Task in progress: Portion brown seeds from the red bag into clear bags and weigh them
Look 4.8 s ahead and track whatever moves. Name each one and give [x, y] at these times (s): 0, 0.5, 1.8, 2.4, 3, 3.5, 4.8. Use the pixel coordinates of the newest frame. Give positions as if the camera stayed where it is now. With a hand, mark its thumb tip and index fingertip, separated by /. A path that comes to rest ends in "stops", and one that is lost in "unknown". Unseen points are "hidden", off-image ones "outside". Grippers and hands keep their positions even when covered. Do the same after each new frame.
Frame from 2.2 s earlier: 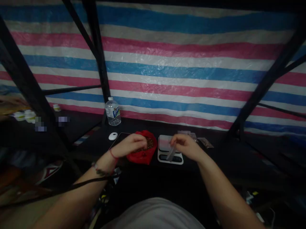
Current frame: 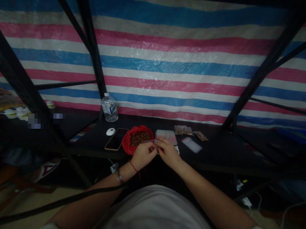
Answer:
clear plastic zip bag: [156, 147] [155, 151] [154, 142] [136, 131] [136, 140] [136, 138] [133, 136]
small narrow clear seed packet: [167, 135] [167, 135] [167, 135] [167, 135] [163, 135] [147, 134] [143, 136]
left hand: [156, 149]/[156, 153] [158, 160]/[159, 143] [147, 137]/[148, 130] [139, 135]/[139, 125] [137, 143]/[137, 142] [137, 142]/[138, 140] [135, 140]/[136, 138]
right hand: [159, 148]/[153, 146] [154, 156]/[152, 151] [160, 148]/[157, 140] [168, 137]/[171, 126] [163, 135]/[166, 131] [150, 135]/[148, 135] [144, 141]/[142, 136]

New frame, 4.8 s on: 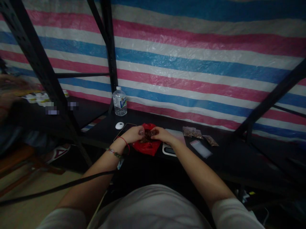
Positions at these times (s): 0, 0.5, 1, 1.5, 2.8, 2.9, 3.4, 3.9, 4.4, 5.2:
small narrow clear seed packet: [153, 133] [151, 137] [151, 133] [152, 133] [154, 133] [154, 133] [153, 133] [154, 133] [154, 132] [167, 131]
left hand: [143, 136]/[144, 134] [145, 142]/[147, 140] [149, 134]/[147, 131] [144, 132]/[146, 127] [149, 132]/[149, 128] [151, 133]/[150, 129] [148, 130]/[146, 129] [149, 131]/[148, 129] [146, 130]/[147, 128] [149, 133]/[150, 129]
right hand: [152, 138]/[150, 133] [151, 142]/[150, 142] [150, 140]/[148, 134] [151, 138]/[149, 131] [152, 137]/[153, 129] [152, 138]/[152, 131] [151, 138]/[150, 131] [151, 138]/[151, 132] [153, 136]/[153, 130] [163, 134]/[164, 127]

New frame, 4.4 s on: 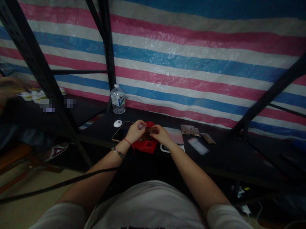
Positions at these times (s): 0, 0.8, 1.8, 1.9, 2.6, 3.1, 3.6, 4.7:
clear plastic zip bag: [141, 127] [143, 128] [166, 151] [169, 145] [170, 135] [164, 147] [154, 135] [153, 131]
small narrow clear seed packet: [153, 130] [165, 129] [177, 135] [177, 135] [177, 135] [177, 135] [175, 134] [164, 129]
left hand: [145, 128]/[145, 126] [148, 131]/[148, 127] [169, 158]/[173, 143] [169, 156]/[170, 137] [164, 142]/[162, 126] [166, 155]/[167, 139] [161, 141]/[158, 133] [159, 137]/[156, 129]
right hand: [151, 134]/[152, 128] [162, 133]/[163, 125] [168, 152]/[166, 157] [172, 147]/[167, 147] [176, 141]/[172, 134] [164, 151]/[160, 145] [176, 134]/[179, 125] [160, 133]/[156, 126]

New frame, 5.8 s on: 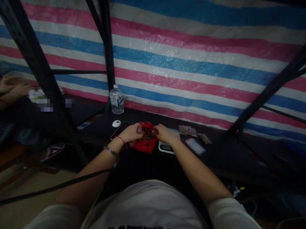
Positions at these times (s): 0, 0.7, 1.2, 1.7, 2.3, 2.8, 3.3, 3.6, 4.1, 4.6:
clear plastic zip bag: [140, 130] [141, 135] [140, 135] [142, 138] [141, 134] [139, 132] [140, 131] [140, 130] [140, 131] [148, 133]
small narrow clear seed packet: [154, 132] [149, 135] [147, 135] [152, 137] [148, 134] [150, 130] [151, 130] [156, 128] [169, 130] hidden
left hand: [143, 135]/[141, 131] [143, 139]/[142, 136] [143, 138]/[142, 136] [141, 144]/[143, 141] [144, 137]/[143, 134] [146, 130]/[143, 128] unknown
right hand: [156, 134]/[152, 132] [150, 138]/[146, 137] [148, 141]/[144, 139] [154, 141]/[151, 141] [147, 141]/[145, 138] [147, 136]/[147, 130] [148, 135]/[149, 129] [153, 132]/[154, 127] [167, 132]/[169, 128] [157, 132]/[154, 132]

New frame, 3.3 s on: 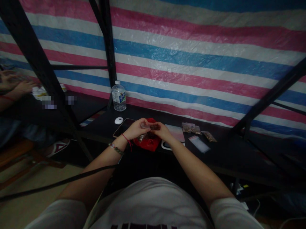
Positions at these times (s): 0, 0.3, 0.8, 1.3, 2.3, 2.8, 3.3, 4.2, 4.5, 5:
clear plastic zip bag: [142, 128] [142, 128] [143, 129] [151, 131] [153, 131] [146, 125] [135, 123] stops
small narrow clear seed packet: [154, 127] [159, 126] [172, 127] hidden hidden hidden [172, 131] stops
right hand: [151, 132]/[152, 126] [156, 130]/[157, 124] [170, 129]/[172, 126] [160, 130]/[157, 129] [160, 132]/[152, 130] [150, 123]/[148, 125] [145, 136]/[141, 133] [147, 134]/[144, 133] [147, 134]/[144, 134] [149, 132]/[146, 132]

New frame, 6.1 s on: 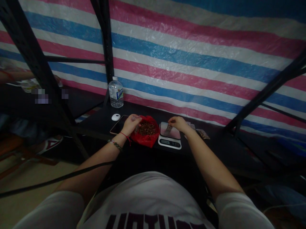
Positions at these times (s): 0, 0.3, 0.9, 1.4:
right hand: [170, 124]/[168, 123] [170, 123]/[168, 122] [172, 120]/[171, 119] [147, 124]/[146, 124]

